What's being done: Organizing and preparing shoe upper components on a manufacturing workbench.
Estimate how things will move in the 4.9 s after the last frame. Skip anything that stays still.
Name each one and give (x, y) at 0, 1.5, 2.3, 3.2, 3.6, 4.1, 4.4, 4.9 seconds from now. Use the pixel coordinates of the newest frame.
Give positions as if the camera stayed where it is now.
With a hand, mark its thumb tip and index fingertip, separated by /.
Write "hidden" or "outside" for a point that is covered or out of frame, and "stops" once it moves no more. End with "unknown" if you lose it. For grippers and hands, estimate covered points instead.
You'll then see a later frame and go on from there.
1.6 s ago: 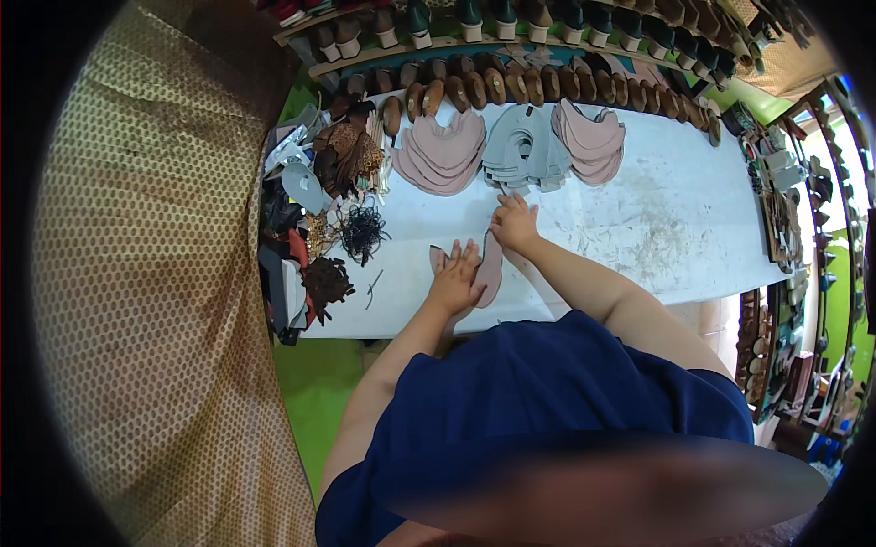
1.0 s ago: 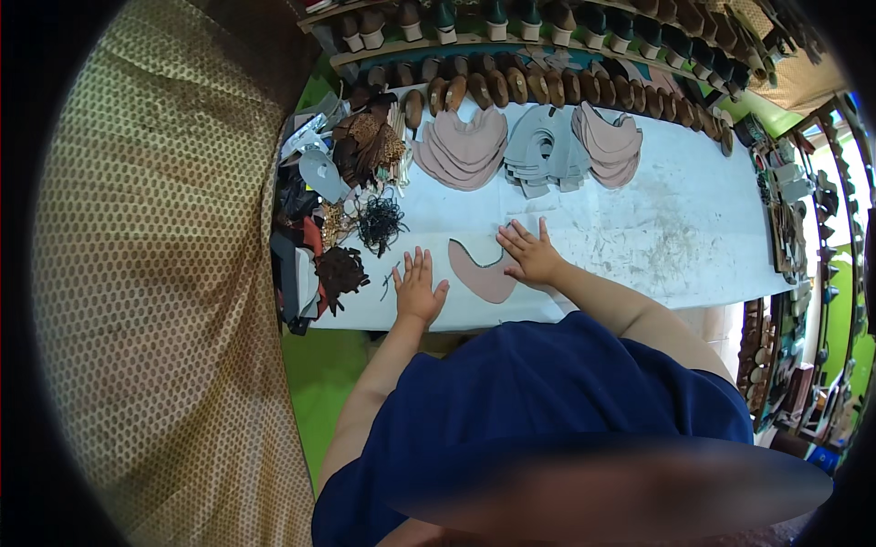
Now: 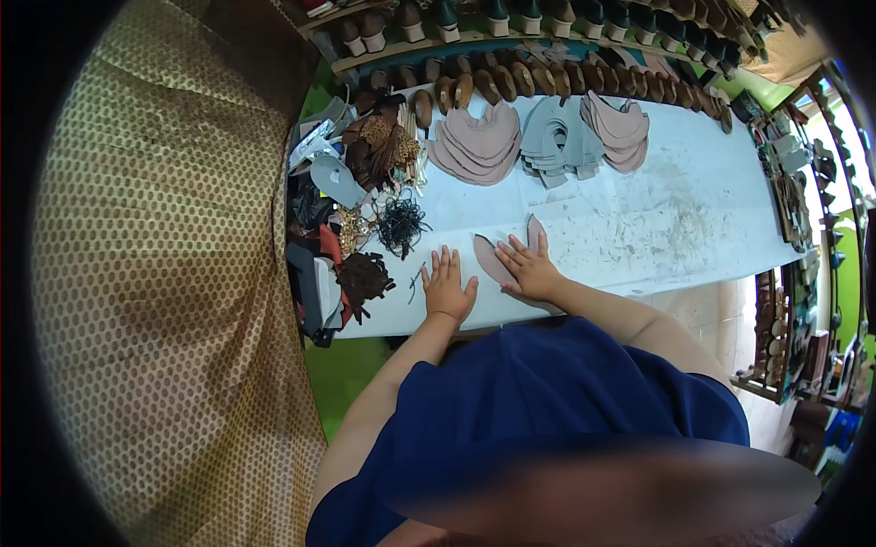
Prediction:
pink U-shaped shoe upper piece: (506, 276) (511, 273) (520, 240) (520, 142) (471, 144) (484, 82) (461, 128) (515, 247)
right hand: (503, 287)/(500, 249) (519, 246)/(532, 212) (550, 239)/(545, 231) (519, 147)/(513, 135) (485, 161)/(481, 157) (492, 77)/(489, 73) (493, 150)/(479, 140) (545, 262)/(526, 252)

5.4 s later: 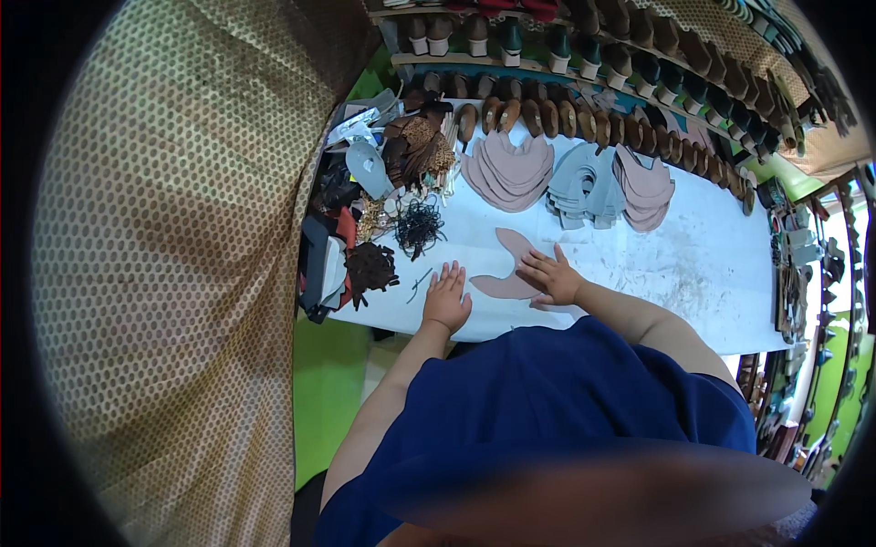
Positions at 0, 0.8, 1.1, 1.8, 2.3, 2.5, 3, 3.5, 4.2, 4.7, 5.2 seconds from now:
thin black cord: hidden (446, 233) (442, 219) (440, 201) (468, 208) (530, 190) (641, 250) (568, 300) (566, 297) (569, 290) (592, 292)
left hand: (466, 296)/(462, 268) (448, 303)/(447, 275) (447, 303)/(447, 276) (446, 298)/(446, 271) (460, 226)/(447, 208) (428, 231)/(420, 218) (487, 214)/(477, 184) (581, 283)/(585, 270) (577, 275)/(577, 265) (573, 270)/(574, 259) (490, 236)/(481, 218)
right hand: (533, 299)/(519, 266) (452, 242)/(453, 235) (454, 221)/(459, 220) (450, 175)/(455, 172) (478, 199)/(481, 190) (552, 181)/(555, 175) (648, 221)/(651, 218) (585, 273)/(588, 270) (583, 288)/(587, 277) (578, 284)/(580, 275) (613, 260)/(615, 256)

